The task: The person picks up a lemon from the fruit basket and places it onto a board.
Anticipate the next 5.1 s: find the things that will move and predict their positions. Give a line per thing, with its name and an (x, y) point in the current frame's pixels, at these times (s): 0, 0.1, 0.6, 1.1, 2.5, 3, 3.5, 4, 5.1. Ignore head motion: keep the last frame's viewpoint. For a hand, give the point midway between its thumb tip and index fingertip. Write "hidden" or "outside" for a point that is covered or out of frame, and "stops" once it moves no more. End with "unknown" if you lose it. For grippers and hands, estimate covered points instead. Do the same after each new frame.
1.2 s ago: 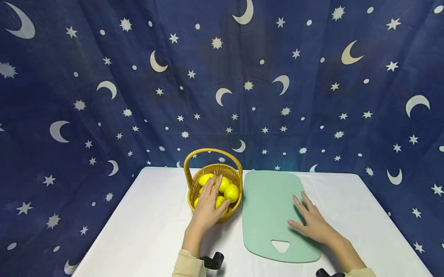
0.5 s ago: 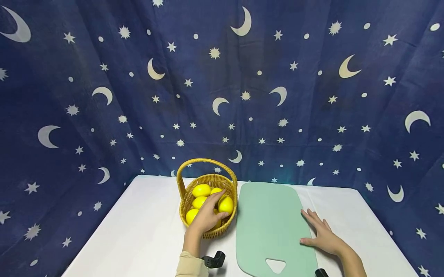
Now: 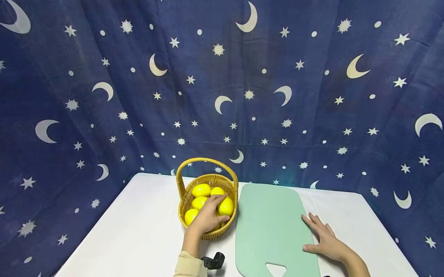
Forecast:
yellow lemon: (225, 206) (226, 207) (225, 207) (225, 207) (266, 206) (258, 193) (254, 193) stops
left hand: (229, 207) (229, 207) (228, 206) (229, 207) (269, 208) (261, 194) (256, 194) (255, 192) (254, 191)

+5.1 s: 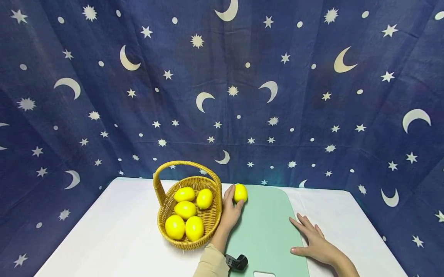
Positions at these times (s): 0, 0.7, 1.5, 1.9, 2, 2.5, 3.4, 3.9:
left hand: (240, 193) (241, 193) (268, 213) (217, 207) (210, 197) (210, 193) (209, 199) (213, 202)

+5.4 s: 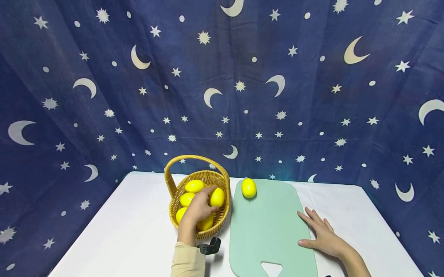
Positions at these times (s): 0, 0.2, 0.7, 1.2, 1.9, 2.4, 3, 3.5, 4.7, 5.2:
yellow lemon: (217, 198) (214, 197) (232, 195) (253, 209) (246, 210) stops
left hand: (219, 197) (217, 196) (235, 197) (253, 210) (246, 211) (246, 211) (246, 211) (246, 210) (255, 206) (216, 211)

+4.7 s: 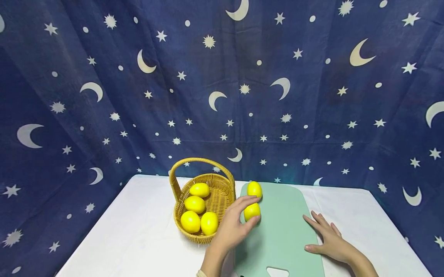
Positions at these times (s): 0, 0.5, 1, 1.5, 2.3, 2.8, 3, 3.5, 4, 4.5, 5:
yellow lemon: (210, 223) (210, 223) (211, 223) (217, 216) (220, 213) (219, 210) (219, 210) (217, 209) (219, 210) stops
left hand: (261, 209) (221, 214) (216, 221) (219, 214) (224, 212) (220, 210) stops

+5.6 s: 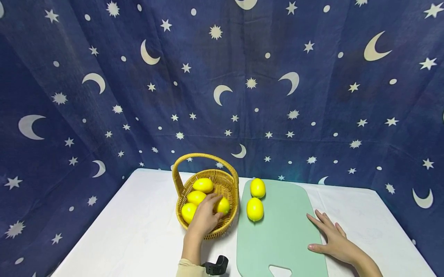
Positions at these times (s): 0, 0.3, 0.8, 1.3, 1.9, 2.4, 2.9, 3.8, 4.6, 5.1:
yellow lemon: (222, 205) (221, 206) (220, 206) (221, 206) (221, 206) (225, 198) (242, 216) (250, 238) stops
left hand: (224, 205) (224, 206) (223, 206) (224, 207) (223, 207) (225, 199) (241, 215) (250, 238) stops

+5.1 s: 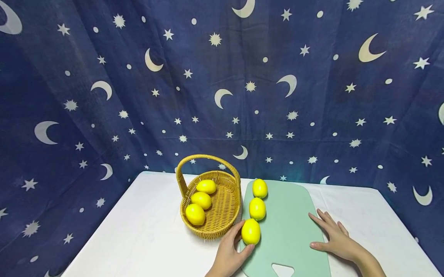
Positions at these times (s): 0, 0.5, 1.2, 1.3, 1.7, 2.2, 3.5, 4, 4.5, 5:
yellow lemon: (250, 232) (251, 230) (254, 231) (255, 231) (274, 222) stops
yellow lemon: (201, 200) (201, 200) (201, 200) (201, 200) (201, 200) (201, 200) (211, 203) (212, 204) (213, 204) (212, 200)
left hand: (252, 234) (252, 233) (251, 233) (251, 233) (245, 228) (207, 194) (211, 203) (215, 204) (213, 204) (213, 200)

